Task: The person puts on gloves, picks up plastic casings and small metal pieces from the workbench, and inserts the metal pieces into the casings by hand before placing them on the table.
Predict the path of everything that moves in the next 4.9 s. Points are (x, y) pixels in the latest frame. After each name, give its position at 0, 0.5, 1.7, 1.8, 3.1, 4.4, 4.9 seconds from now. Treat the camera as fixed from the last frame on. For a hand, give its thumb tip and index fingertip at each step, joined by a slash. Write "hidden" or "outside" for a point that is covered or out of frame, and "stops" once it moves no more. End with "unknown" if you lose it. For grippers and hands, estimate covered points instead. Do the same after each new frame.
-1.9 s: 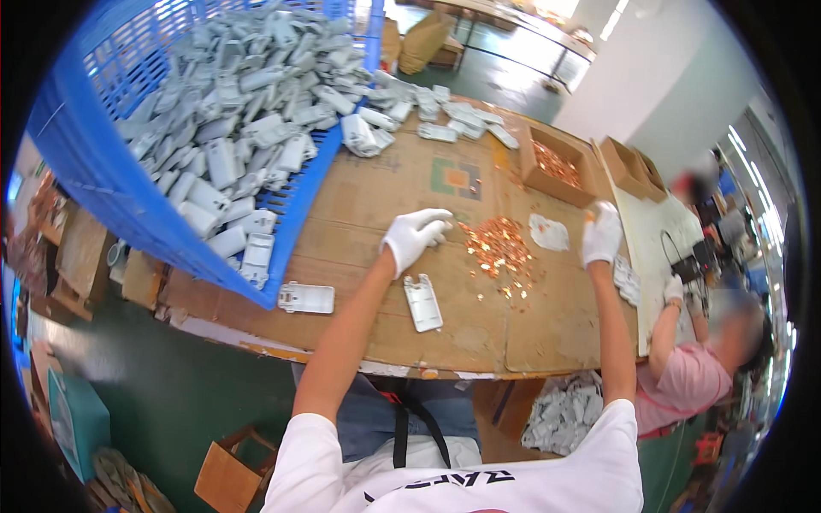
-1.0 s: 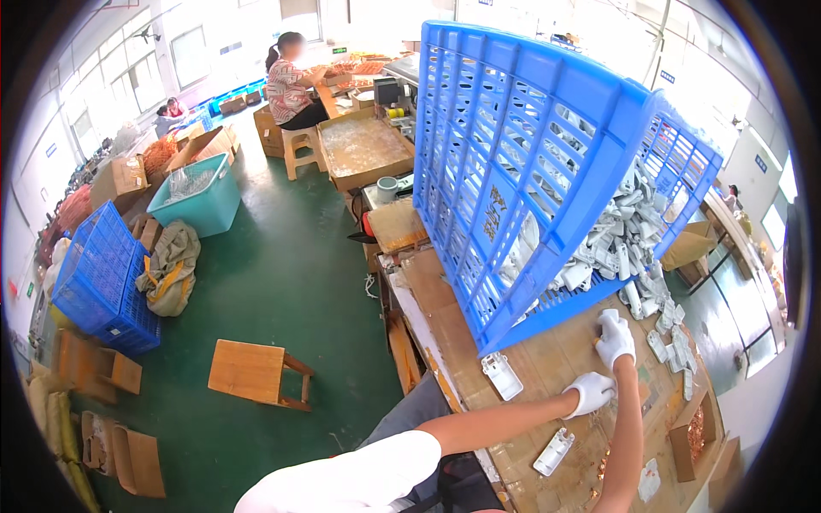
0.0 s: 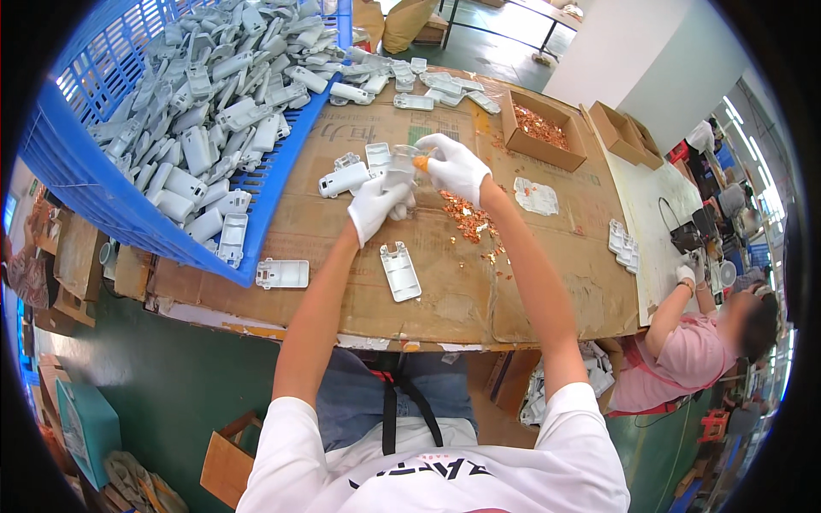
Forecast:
white plastic casing: (402, 167) (396, 169) (393, 179) (392, 180) (409, 168) (411, 189) (410, 190)
left hand: (409, 188)/(415, 190) (400, 190)/(398, 158) (408, 188)/(395, 161) (408, 189)/(396, 160) (391, 181)/(407, 168) (412, 199)/(413, 177) (417, 200)/(412, 179)
right hand: (424, 167)/(424, 158) (459, 188)/(451, 186) (406, 186)/(408, 181) (406, 186)/(408, 181) (427, 182)/(430, 170) (417, 189)/(420, 178) (416, 193)/(421, 183)

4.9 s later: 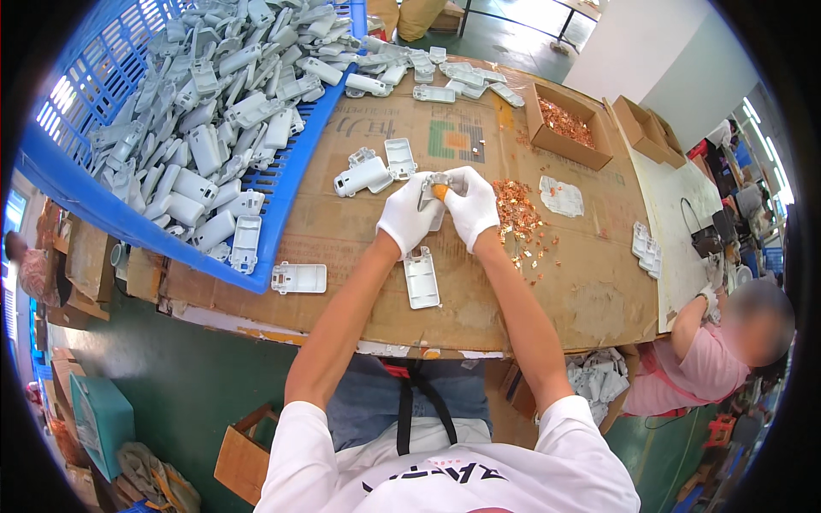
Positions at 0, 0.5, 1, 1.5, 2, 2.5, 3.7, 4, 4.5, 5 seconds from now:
white plastic casing: (434, 196) (418, 185) (412, 186) (414, 180) (410, 180) (426, 179) (635, 227) stops
white plastic casing: (400, 158) (400, 158) (400, 158) (400, 158) (400, 158) (400, 158) (399, 154) (416, 167) (422, 179) (435, 181)
left hand: (439, 202)/(433, 179) (427, 190)/(414, 172) (420, 187)/(411, 176) (422, 186)/(412, 173) (418, 185)/(408, 173) (426, 201)/(422, 166) (427, 214)/(432, 229) (425, 201)/(430, 220) (420, 189)/(419, 155) (437, 199)/(424, 166)
right hand: (438, 193)/(442, 183) (437, 200)/(427, 181) (429, 206)/(419, 187) (429, 205)/(415, 180) (424, 203)/(411, 179) (434, 189)/(433, 173) (400, 178)/(398, 164) (413, 178)/(428, 164) (443, 203)/(435, 192) (482, 147)/(481, 136)

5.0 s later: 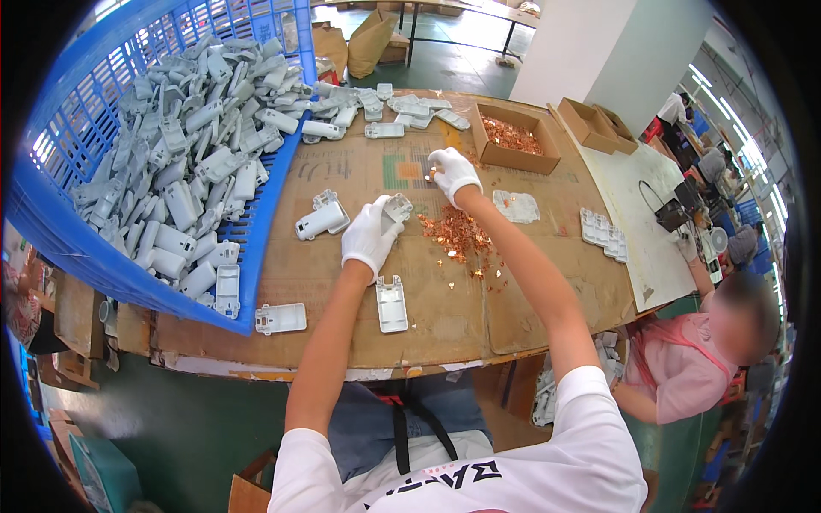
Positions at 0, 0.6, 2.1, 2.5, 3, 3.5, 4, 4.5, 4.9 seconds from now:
white plastic casing: (395, 212) (387, 207) (374, 213) (387, 219) (390, 224) (382, 218) (371, 209) stops
left hand: (400, 229)/(384, 199) (398, 223)/(374, 193) (368, 218)/(362, 187) (389, 224)/(387, 199) (391, 229)/(386, 204) (381, 223)/(373, 200) (375, 216)/(365, 200) stops
right hand: (436, 172)/(434, 162) (437, 177)/(433, 174) (389, 203)/(383, 200) (394, 209)/(397, 194) (398, 215)/(397, 209) (392, 213)/(396, 197) (393, 227)/(379, 209) (389, 232)/(374, 213) (378, 230)/(373, 207)

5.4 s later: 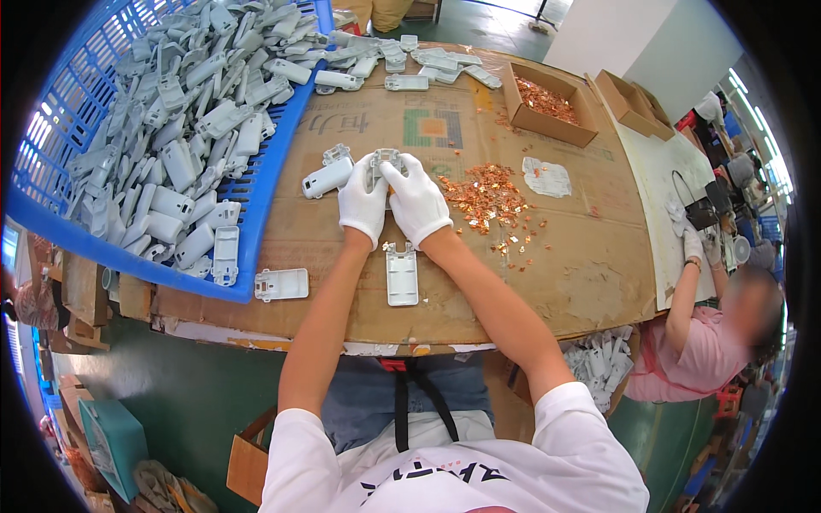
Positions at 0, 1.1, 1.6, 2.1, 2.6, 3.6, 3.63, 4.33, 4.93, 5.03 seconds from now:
white plastic casing: (384, 168) (409, 175) (602, 195) (650, 227) stops
white plastic casing: (327, 178) (327, 178) (327, 178) (331, 178) (378, 184) (404, 196) (405, 197) (387, 172) (402, 185) (410, 185)
left hand: (384, 175)/(375, 154) (384, 177)/(392, 155) (384, 173)/(391, 154) (353, 177)/(338, 160) (386, 176)/(377, 148) (406, 196)/(409, 182) (406, 195)/(409, 181) (390, 176)/(380, 146) (410, 186)/(399, 163) (413, 188)/(403, 165)
right hand: (396, 192)/(385, 166) (396, 182)/(403, 162) (594, 200)/(603, 192) (606, 204)/(610, 192) (546, 223)/(538, 219) (550, 214)/(551, 209) (550, 214)/(550, 209) (454, 189)/(451, 176) (418, 178)/(415, 166) (420, 176)/(421, 162)

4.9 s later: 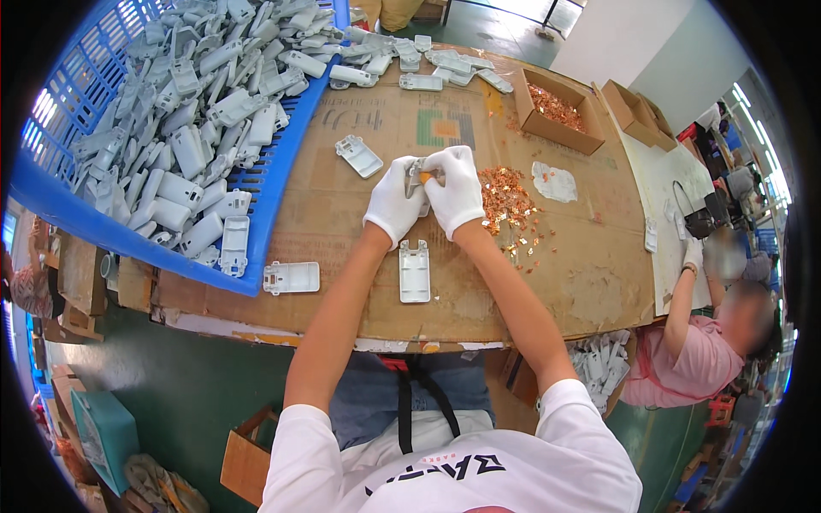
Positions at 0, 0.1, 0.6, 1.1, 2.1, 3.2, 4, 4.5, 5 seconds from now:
right hand: (432, 177)/(430, 166) (433, 176)/(435, 162) (431, 184)/(435, 175) (431, 182)/(433, 165) (427, 195)/(424, 179) (429, 194)/(424, 178) (420, 198)/(415, 182) stops

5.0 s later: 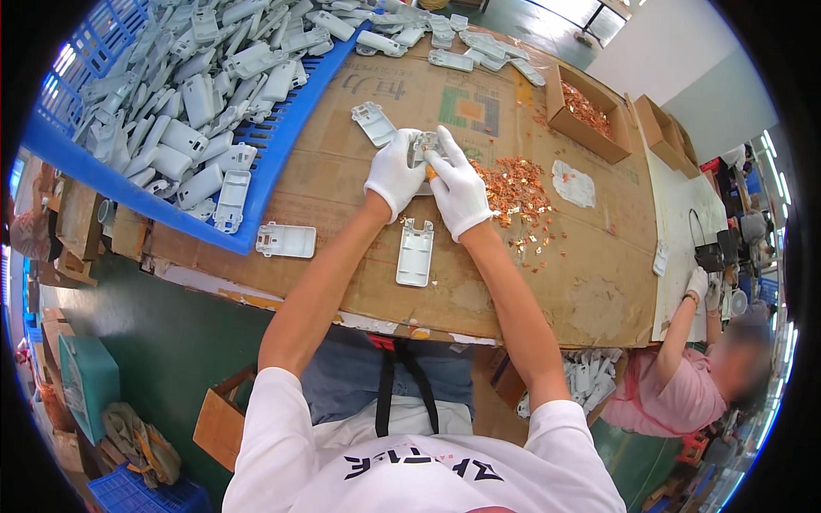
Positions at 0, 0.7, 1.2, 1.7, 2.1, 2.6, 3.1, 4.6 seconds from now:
white plastic casing: (423, 153) (419, 153) (421, 150) (422, 148) (422, 150) (433, 144) (589, 184) (664, 266)
white plastic casing: (375, 124) (375, 124) (375, 124) (375, 124) (375, 124) (375, 124) (374, 121) (400, 146)
left hand: (428, 160)/(419, 139) (426, 155)/(419, 135) (427, 154)/(417, 134) (430, 156)/(420, 134) (429, 156)/(420, 135) (423, 153)/(417, 129) (386, 142)/(382, 114) (396, 137)/(396, 119)
right hand: (435, 179)/(429, 156) (439, 173)/(430, 149) (434, 178)/(425, 150) (434, 177)/(424, 149) (432, 178)/(423, 151) (431, 170)/(427, 142) (549, 190)/(561, 171) (563, 247)/(562, 240)

